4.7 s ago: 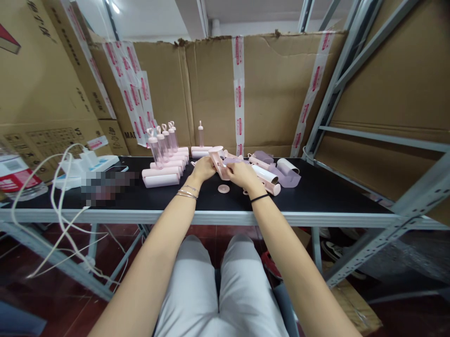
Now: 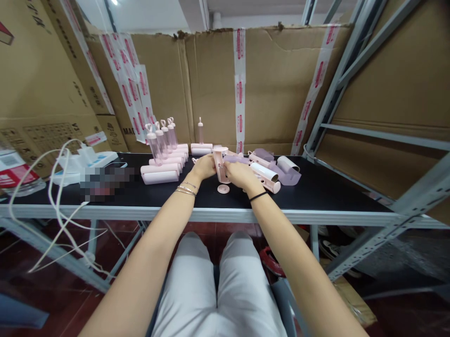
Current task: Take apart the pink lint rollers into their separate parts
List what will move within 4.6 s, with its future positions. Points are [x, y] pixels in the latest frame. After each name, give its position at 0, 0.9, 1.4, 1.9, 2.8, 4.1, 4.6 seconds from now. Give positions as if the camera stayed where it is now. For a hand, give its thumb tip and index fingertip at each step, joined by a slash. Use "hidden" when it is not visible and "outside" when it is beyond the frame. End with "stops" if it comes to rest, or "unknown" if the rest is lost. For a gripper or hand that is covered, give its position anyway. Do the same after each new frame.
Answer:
pink roller frame: [219, 167] [224, 166] [212, 180] [212, 180] [212, 180] [236, 160] hidden
white lint roll: hidden hidden [223, 167] [220, 165] [221, 161] [244, 161] [256, 160]
translucent pink roller handle: [200, 132] [200, 132] [200, 132] [200, 132] hidden [194, 139] [193, 144]
white lint roll: [202, 151] [202, 151] [202, 151] [202, 151] hidden [208, 144] [205, 150]
pink roller head with white roll: [266, 177] [266, 177] [266, 177] [266, 177] [266, 177] [277, 182] [284, 177]
left hand: [218, 167]/[220, 167] [217, 166]/[218, 162] [208, 161]/[207, 150] [207, 164]/[207, 158] unknown
right hand: [224, 167]/[225, 168] [229, 170]/[229, 173] [235, 162]/[233, 160] [229, 162]/[225, 161] [229, 161]/[225, 163] [231, 171]/[237, 159] [230, 160]/[232, 159]

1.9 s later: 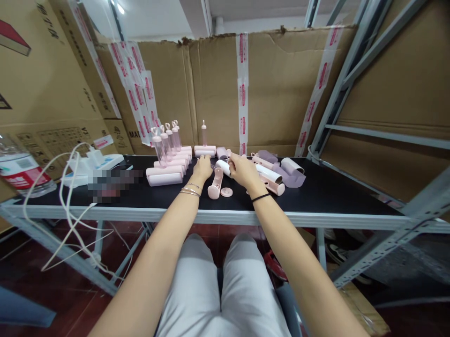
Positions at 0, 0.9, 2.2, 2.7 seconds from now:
pink roller frame: [215, 183] [215, 183] [240, 162] hidden
white lint roll: [224, 168] [225, 163] [248, 163] [259, 162]
translucent pink roller handle: [204, 134] hidden [198, 142] [197, 147]
white lint roll: [205, 154] hidden [212, 147] [208, 153]
pink roller head with white roll: [271, 179] [271, 179] [282, 184] [288, 179]
right hand: [233, 164]/[229, 163] [232, 164]/[229, 165] [235, 173]/[241, 161] [234, 162]/[235, 161]

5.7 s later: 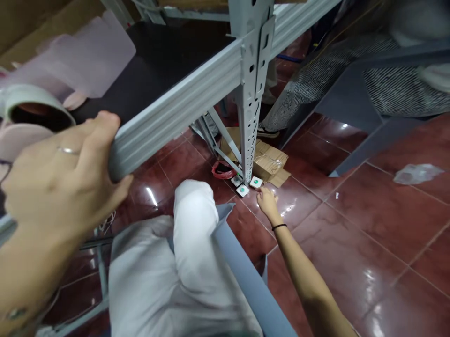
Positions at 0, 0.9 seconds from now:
right hand: [262, 194]/[258, 191] [260, 227]/[255, 250]

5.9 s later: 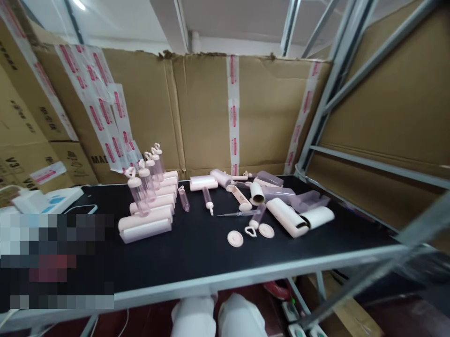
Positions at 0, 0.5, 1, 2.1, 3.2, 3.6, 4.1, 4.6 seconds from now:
pink roller frame: [204, 186] [204, 186] [204, 186] [209, 181] [225, 165] [198, 156] [203, 178] [221, 198]
white lint roll: [203, 181] [203, 181] [203, 181] [200, 179] [214, 162] [185, 151] [208, 167] [227, 197]
translucent purple roller cover: hidden hidden hidden [222, 176] [232, 178] [206, 191] stops

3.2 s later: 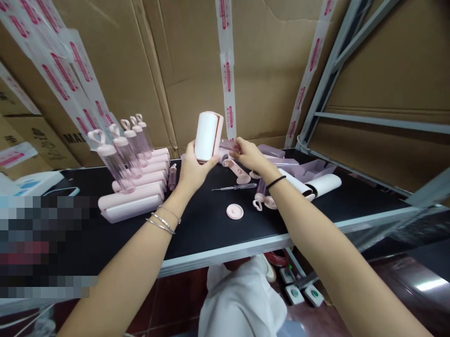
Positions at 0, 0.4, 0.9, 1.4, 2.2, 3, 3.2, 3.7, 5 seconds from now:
pink roller frame: [218, 137] [185, 124] [194, 151] [216, 174] [212, 182] [210, 183] [208, 182] [206, 176] [210, 182]
white lint roll: [206, 136] [170, 122] [199, 140] [223, 173] [220, 171] [217, 172] [215, 173] [212, 165] [203, 159]
translucent purple roller cover: [226, 146] [199, 160] stops
thin screwdriver: [235, 187] [235, 187] hidden hidden hidden hidden hidden hidden [220, 155]
left hand: [217, 158]/[201, 142] [176, 132]/[160, 126] [193, 140]/[177, 134] [219, 161]/[212, 153] [207, 150]/[210, 154] [208, 149]/[204, 154] [204, 149]/[202, 156] [199, 155]/[199, 162] [209, 163]/[201, 145]
right hand: [232, 154]/[232, 149] [231, 184]/[229, 179] [233, 150]/[229, 150] [216, 154]/[217, 148] [204, 173]/[208, 164] [201, 177]/[208, 166] [201, 178]/[211, 170] [209, 178]/[207, 162] [217, 157]/[217, 165]

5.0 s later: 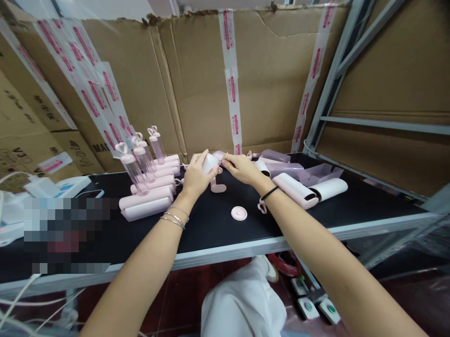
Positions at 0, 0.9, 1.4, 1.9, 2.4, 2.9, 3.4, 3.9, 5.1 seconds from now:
white lint roll: [210, 164] [211, 166] [197, 170] [197, 168] [195, 167] [193, 166] [193, 167] [188, 166] [222, 180]
thin screwdriver: [225, 160] [227, 158] [214, 180] [212, 181] [212, 177] [210, 177] [209, 176] [207, 176] hidden
left hand: [216, 167]/[208, 151] [216, 167]/[209, 156] [192, 157]/[194, 160] [188, 155]/[192, 159] [185, 154]/[190, 158] [182, 152]/[186, 156] [181, 153]/[186, 156] [177, 154]/[180, 158] [209, 176]/[215, 171]
right hand: [223, 162]/[223, 169] [229, 159]/[227, 164] [216, 180]/[213, 185] [215, 184]/[212, 188] [218, 177]/[215, 184] [213, 182]/[212, 186] [215, 176]/[210, 180] [215, 183]/[213, 186] [235, 178]/[224, 171]

